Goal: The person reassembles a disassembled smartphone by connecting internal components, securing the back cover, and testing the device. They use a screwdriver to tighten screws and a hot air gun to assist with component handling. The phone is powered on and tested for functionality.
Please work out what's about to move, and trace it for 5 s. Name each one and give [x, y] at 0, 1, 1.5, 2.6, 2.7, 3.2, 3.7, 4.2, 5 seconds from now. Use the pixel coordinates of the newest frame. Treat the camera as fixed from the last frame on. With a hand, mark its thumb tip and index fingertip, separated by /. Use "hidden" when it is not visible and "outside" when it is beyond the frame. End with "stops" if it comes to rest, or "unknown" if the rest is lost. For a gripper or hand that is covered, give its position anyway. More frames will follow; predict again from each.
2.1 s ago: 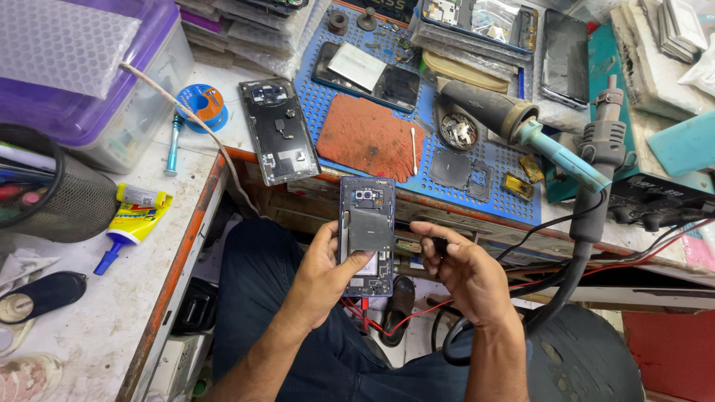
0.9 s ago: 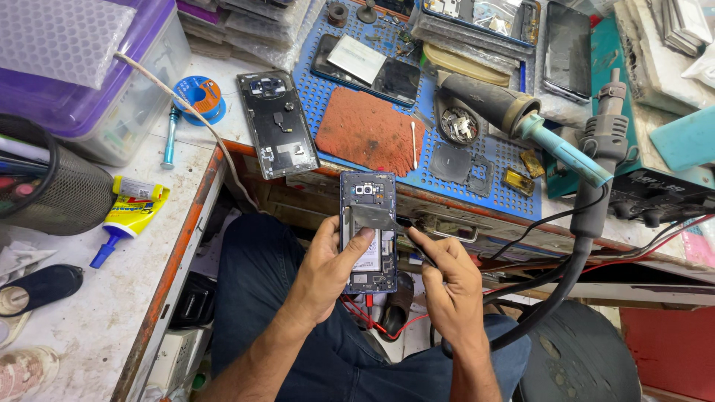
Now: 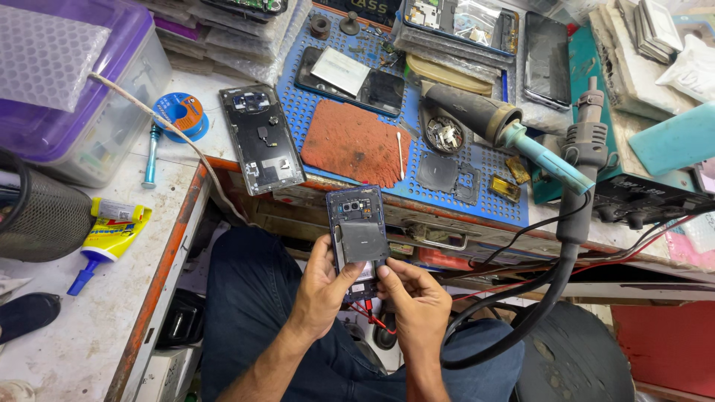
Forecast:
left hand: [359, 260]/[354, 236] [353, 255]/[354, 239] [351, 253]/[354, 237] [347, 247]/[354, 236] [349, 247]/[355, 238] [349, 248]/[355, 237] [362, 261]/[352, 234] [365, 259]/[354, 239] [368, 258]/[358, 235]
right hand: [386, 271]/[390, 261] [414, 263]/[410, 247] [406, 269]/[424, 262] [385, 260]/[385, 253] [385, 261]/[384, 253] [383, 259]/[382, 252] [377, 266]/[378, 257] [382, 269]/[380, 250] [398, 263]/[396, 235]

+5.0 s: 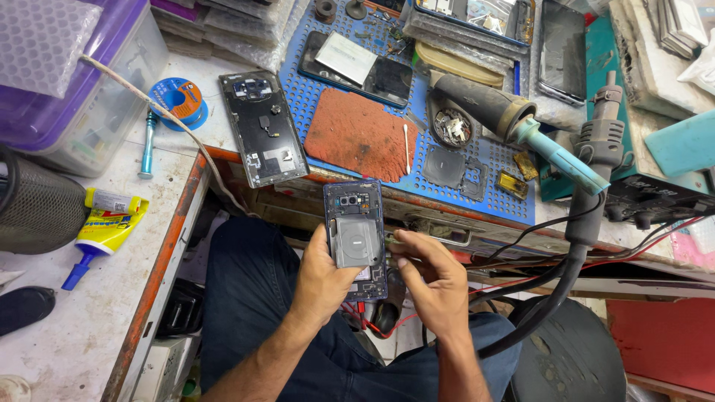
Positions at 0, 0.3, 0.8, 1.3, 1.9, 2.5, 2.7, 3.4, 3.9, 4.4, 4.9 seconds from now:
opened dark blue smartphone: [355, 240] [355, 239] [358, 241] [362, 242] [353, 202] [382, 127] [386, 133] [372, 128] stops
white cotton swab: [407, 148] [407, 148] [407, 148] [407, 148] [407, 148] [407, 148] [407, 148] [400, 131] [368, 43] outside outside
left hand: [370, 254]/[360, 231] [369, 253]/[356, 234] [373, 260]/[358, 237] [361, 281]/[357, 236] [364, 214]/[346, 193] [393, 139]/[354, 107] [395, 144]/[353, 114] [354, 153]/[326, 121] [294, 236]/[256, 237] [279, 215]/[253, 206] [278, 208]/[255, 198]
right hand: [401, 260]/[400, 232] [380, 275]/[390, 244] [382, 272]/[380, 257] [383, 270]/[382, 258] [396, 252]/[389, 227] [411, 238]/[418, 218] [406, 238]/[412, 218] [403, 146]/[421, 137] [366, 71]/[370, 55] outside [124, 129]/[76, 121]

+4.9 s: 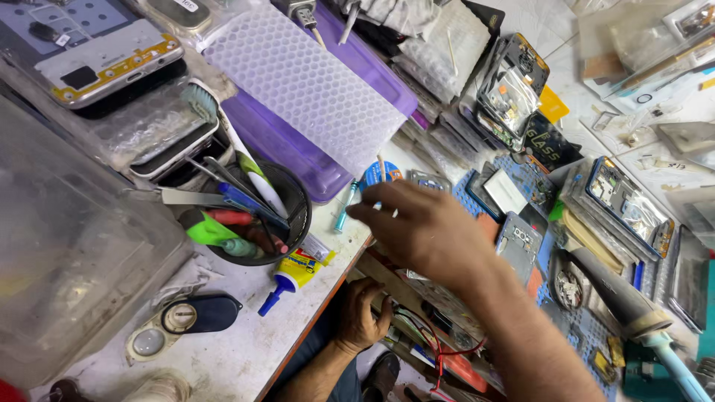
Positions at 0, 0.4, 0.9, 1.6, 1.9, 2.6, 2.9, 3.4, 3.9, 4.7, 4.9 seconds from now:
blue precision screwdriver: [346, 209] [431, 236] [536, 271] [540, 329] [541, 344] [532, 344] [530, 346] [605, 341] [583, 312] [570, 307] [568, 307]
left hand: [389, 296]/[380, 282] [390, 302]/[380, 287] [454, 322]/[450, 318] [480, 330]/[480, 308] [477, 330]/[476, 324] [473, 334]/[470, 329] [473, 338]/[471, 332] [518, 377]/[502, 312] [500, 349]/[499, 317] [490, 340]/[485, 309] [489, 341]/[484, 311]
right hand: [381, 228]/[357, 210] [354, 253]/[339, 224] [548, 281]/[590, 277] [551, 340]/[602, 336] [554, 353]/[607, 358] [540, 353]/[594, 357] [540, 357]/[595, 362] [617, 352]/[673, 367] [601, 321]/[649, 322] [573, 313]/[626, 317] [575, 314]/[623, 314]

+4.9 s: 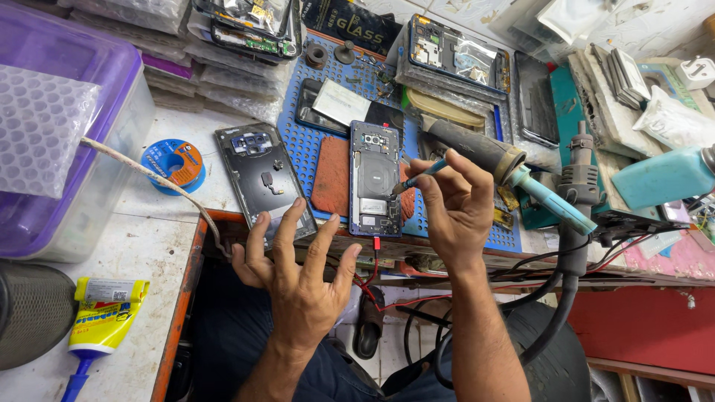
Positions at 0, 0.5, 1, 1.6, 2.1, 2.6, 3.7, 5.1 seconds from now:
blue precision screwdriver: [422, 175] [425, 179] [422, 176] [424, 175] [415, 173] [446, 188] [454, 226] [444, 185]
left hand: [358, 250]/[337, 225] [353, 248]/[331, 228] [344, 247]/[322, 227] [341, 246]/[320, 227] [298, 230]/[277, 214] [265, 177]/[257, 163] [282, 145]/[273, 143] [407, 201]/[414, 154]
right hand: [421, 180]/[453, 158] [418, 183]/[452, 158] [416, 183]/[451, 153] [414, 182]/[454, 153] [410, 182]/[444, 151] [431, 196]/[486, 171] [442, 236]/[496, 209] [431, 195]/[488, 171]

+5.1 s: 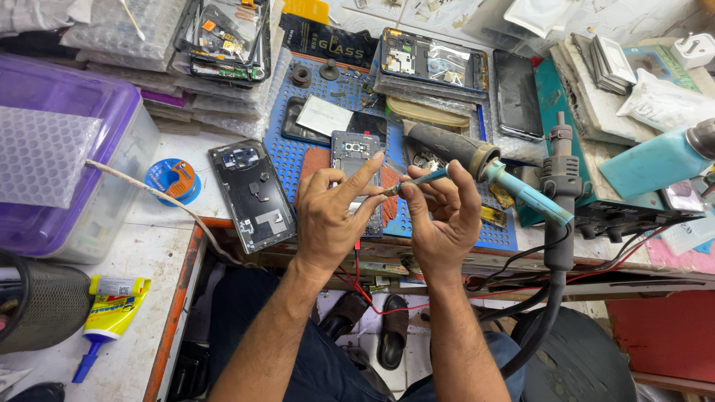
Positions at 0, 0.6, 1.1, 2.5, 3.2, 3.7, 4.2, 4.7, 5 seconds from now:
blue precision screwdriver: [417, 181] [404, 166] [394, 164] [402, 167] [402, 166] [418, 198] [409, 211] [414, 195] [404, 175]
left hand: [386, 199]/[380, 154] [358, 185]/[353, 147] [330, 193]/[312, 161] [334, 213]/[312, 179] [337, 219]/[311, 182] [359, 225]/[335, 184] [363, 231]/[341, 187] [382, 212]/[365, 164] [370, 199]/[374, 155]
right hand: [407, 192]/[454, 164] [398, 173]/[424, 139] [392, 173]/[416, 142] [390, 171]/[418, 143] [391, 173]/[415, 144] [407, 208]/[453, 181] [398, 223]/[441, 198] [407, 208]/[448, 180] [398, 183]/[426, 149]

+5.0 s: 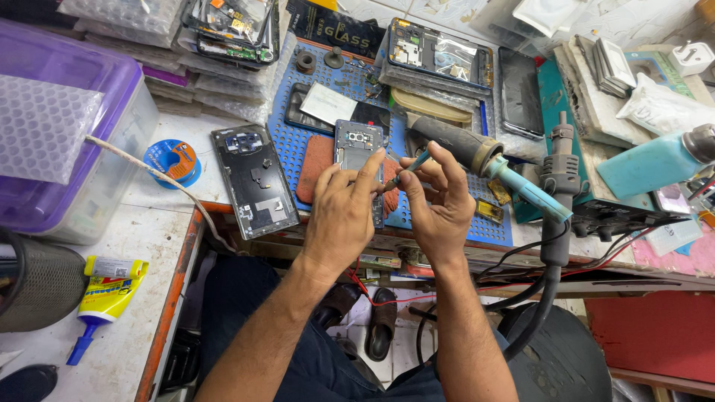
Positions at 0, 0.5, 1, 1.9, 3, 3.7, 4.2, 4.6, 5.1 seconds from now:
blue precision screwdriver: [410, 169] [409, 172] [410, 176] [407, 176] [401, 161] [378, 174] [378, 142] stops
left hand: [374, 192]/[381, 148] [374, 193]/[376, 149] [373, 238]/[359, 194] [325, 274]/[309, 256] [346, 156]/[343, 149] [330, 156]/[330, 123] [343, 122]/[342, 116] [352, 124]/[346, 117] [351, 128]/[340, 117]
right hand: [404, 177]/[434, 143] [401, 181]/[432, 150] [400, 184]/[436, 157] [399, 184]/[428, 157] [388, 166]/[386, 149] [360, 179]/[372, 168] [364, 149]/[367, 139] stops

